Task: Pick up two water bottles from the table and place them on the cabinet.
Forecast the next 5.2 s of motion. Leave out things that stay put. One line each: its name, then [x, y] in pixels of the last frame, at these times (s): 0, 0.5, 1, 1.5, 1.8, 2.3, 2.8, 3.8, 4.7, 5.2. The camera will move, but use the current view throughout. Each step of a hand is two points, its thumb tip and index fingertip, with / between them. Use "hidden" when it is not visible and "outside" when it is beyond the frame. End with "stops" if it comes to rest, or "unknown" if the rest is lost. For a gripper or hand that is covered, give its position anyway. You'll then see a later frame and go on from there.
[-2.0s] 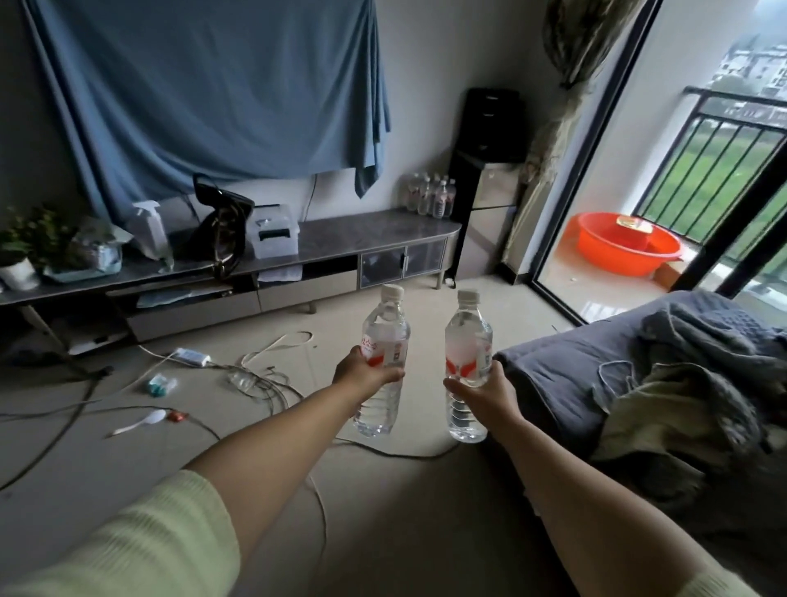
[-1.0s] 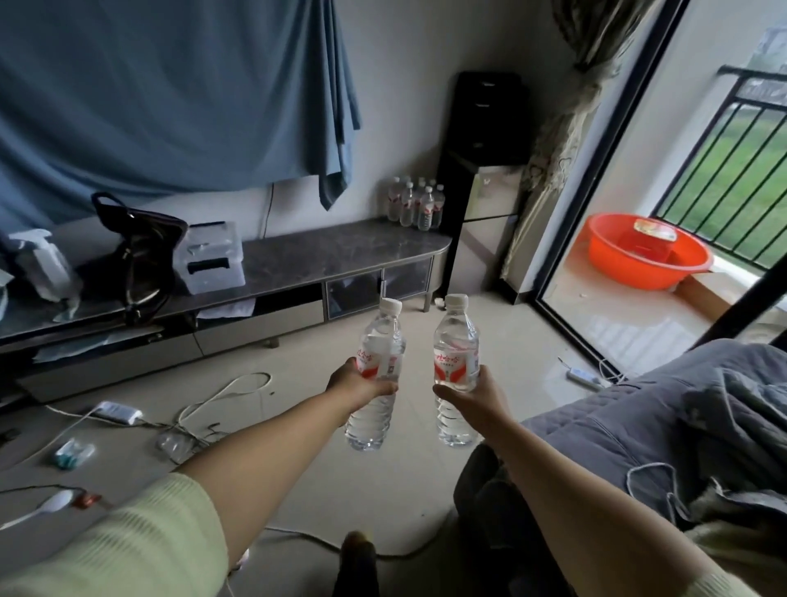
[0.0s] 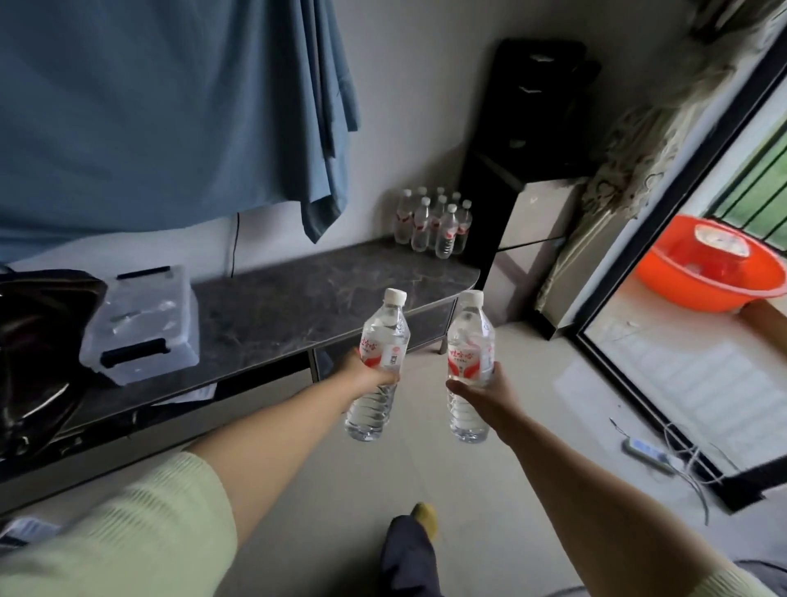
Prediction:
clear water bottle with red label: [378, 367] [407, 269] [395, 225] [398, 221] [402, 221] [405, 232] [406, 232] [406, 232] [406, 232] hidden
clear water bottle with red label: [470, 367] [479, 272] [448, 228] [430, 233] [432, 233] [433, 244] [431, 234] [431, 234] [431, 234] hidden
left hand: [403, 379]/[389, 363] [430, 277]/[409, 279] [409, 230]/[393, 233] [407, 229]/[394, 230] [410, 230]/[399, 228] [415, 239]/[401, 236] [412, 224]/[395, 216] [448, 87]/[439, 76] [365, 118]/[341, 107] [378, 227]/[348, 231]
right hand: [452, 390]/[465, 376] [462, 284]/[472, 278] [433, 234]/[449, 232] [419, 234]/[434, 239] [421, 234]/[434, 239] [425, 246]/[439, 252] [430, 229]/[449, 234] [461, 97]/[472, 85] [372, 114]/[361, 99] [381, 210]/[353, 197]

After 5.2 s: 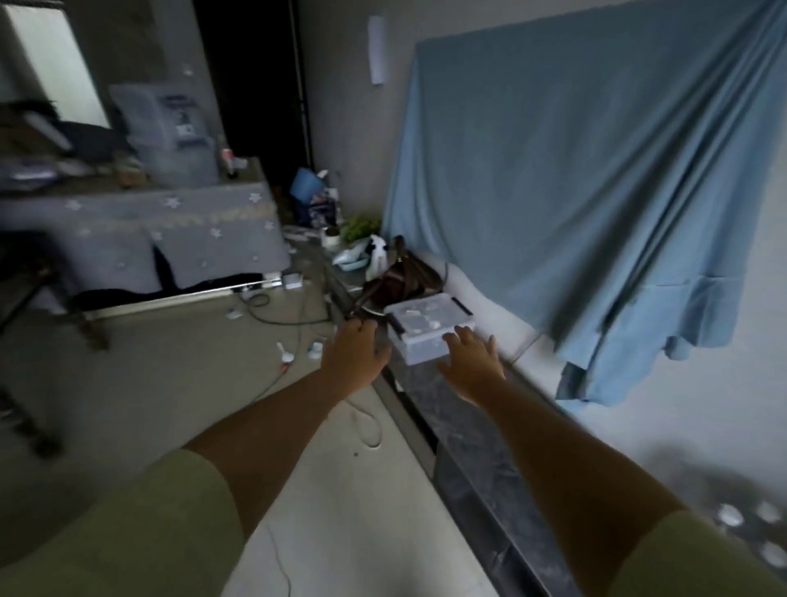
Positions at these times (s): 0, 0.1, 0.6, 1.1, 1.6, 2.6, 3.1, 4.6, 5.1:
left hand: [386, 345]/[373, 326] [353, 351]/[336, 333] [137, 413]/[101, 393] outside outside outside outside outside outside
right hand: [438, 357]/[445, 330] [399, 366]/[404, 337] [220, 392]/[219, 359] [13, 441]/[14, 404] outside outside outside outside outside

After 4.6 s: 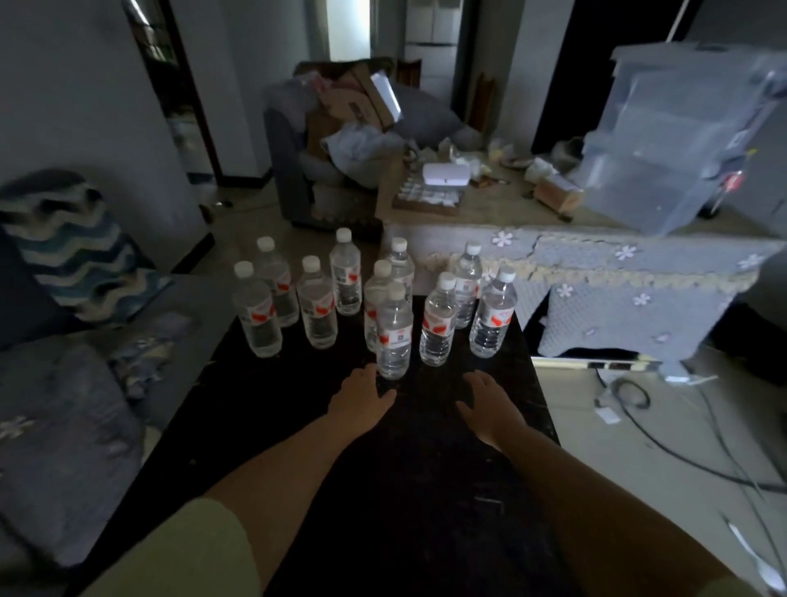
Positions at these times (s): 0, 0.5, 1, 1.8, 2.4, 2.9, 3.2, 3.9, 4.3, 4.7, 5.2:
clear water bottle with red label: [393, 334] [393, 334] [393, 333] [412, 419] outside hidden hidden hidden hidden hidden hidden
clear water bottle with red label: [438, 321] [438, 321] [440, 325] [497, 426] outside hidden hidden hidden hidden hidden hidden
left hand: [396, 389]/[376, 367] [411, 355]/[388, 334] [416, 344]/[388, 323] [429, 444]/[412, 408] outside unknown
right hand: [455, 403]/[465, 372] [434, 355]/[463, 331] [423, 340]/[443, 322] [471, 435]/[504, 423] outside unknown

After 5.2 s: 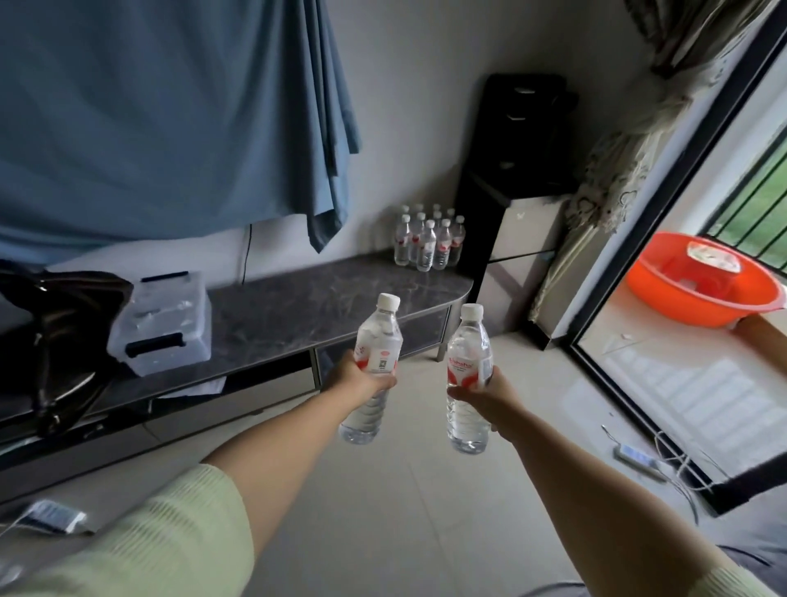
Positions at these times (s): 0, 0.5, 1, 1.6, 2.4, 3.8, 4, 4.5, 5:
clear water bottle with red label: [373, 368] [405, 292] [417, 256] [382, 234] [386, 243] [387, 244] [387, 244] [387, 244] hidden
clear water bottle with red label: [469, 379] [474, 295] [472, 257] [419, 236] [416, 258] [413, 248] [413, 248] [413, 248] hidden
left hand: [402, 378]/[374, 364] [427, 297]/[405, 292] [436, 259]/[416, 257] [393, 235]/[380, 235] [395, 246]/[384, 242] [414, 131]/[409, 121] [409, 136]/[400, 127] [370, 172]/[352, 165] [328, 242]/[298, 246]
right hand: [450, 393]/[462, 377] [455, 302]/[470, 299] [460, 259]/[472, 257] [408, 235]/[422, 238] [408, 257]/[423, 261] [433, 138]/[438, 134] [430, 137]/[432, 133] [392, 162]/[385, 157] [344, 219]/[325, 213]

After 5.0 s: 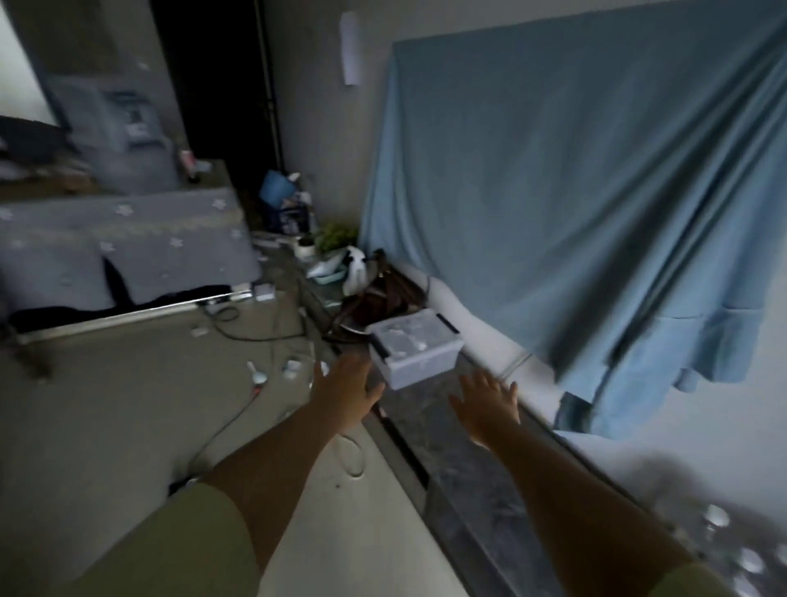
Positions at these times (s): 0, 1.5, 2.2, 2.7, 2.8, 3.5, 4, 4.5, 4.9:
left hand: [383, 383]/[370, 359] outside outside outside outside outside outside outside outside
right hand: [453, 392]/[461, 369] outside outside outside outside outside outside outside outside

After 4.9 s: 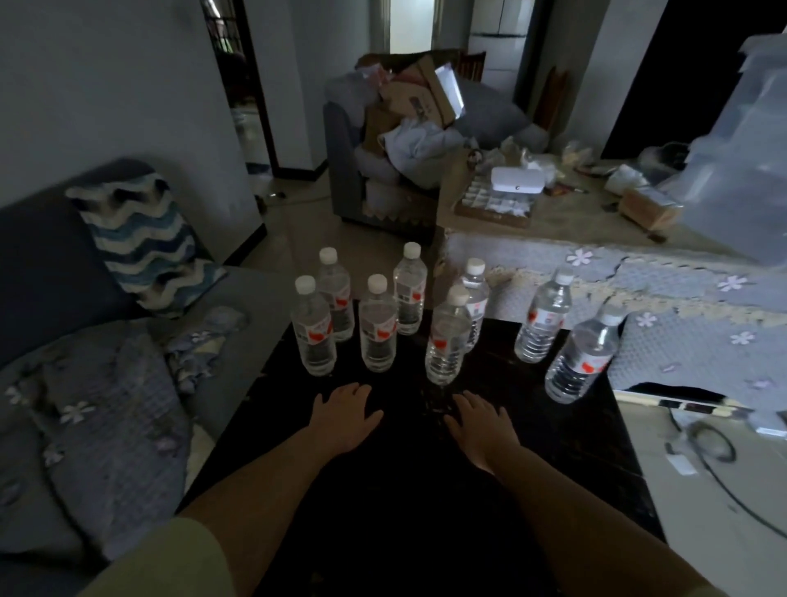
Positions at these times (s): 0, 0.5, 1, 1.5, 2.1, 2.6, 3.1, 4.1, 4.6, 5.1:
clear water bottle with red label: [314, 327] [312, 321] [321, 342] [360, 430] outside outside hidden hidden hidden hidden
clear water bottle with red label: [378, 325] [380, 320] [382, 341] [428, 436] outside outside hidden hidden hidden hidden
left hand: [383, 407]/[369, 383] [336, 338]/[300, 323] [340, 353]/[317, 337] [382, 441]/[352, 412] outside outside unknown
right hand: [445, 413]/[455, 390] [352, 342]/[389, 321] [359, 357]/[387, 338] [403, 456]/[433, 426] outside outside unknown

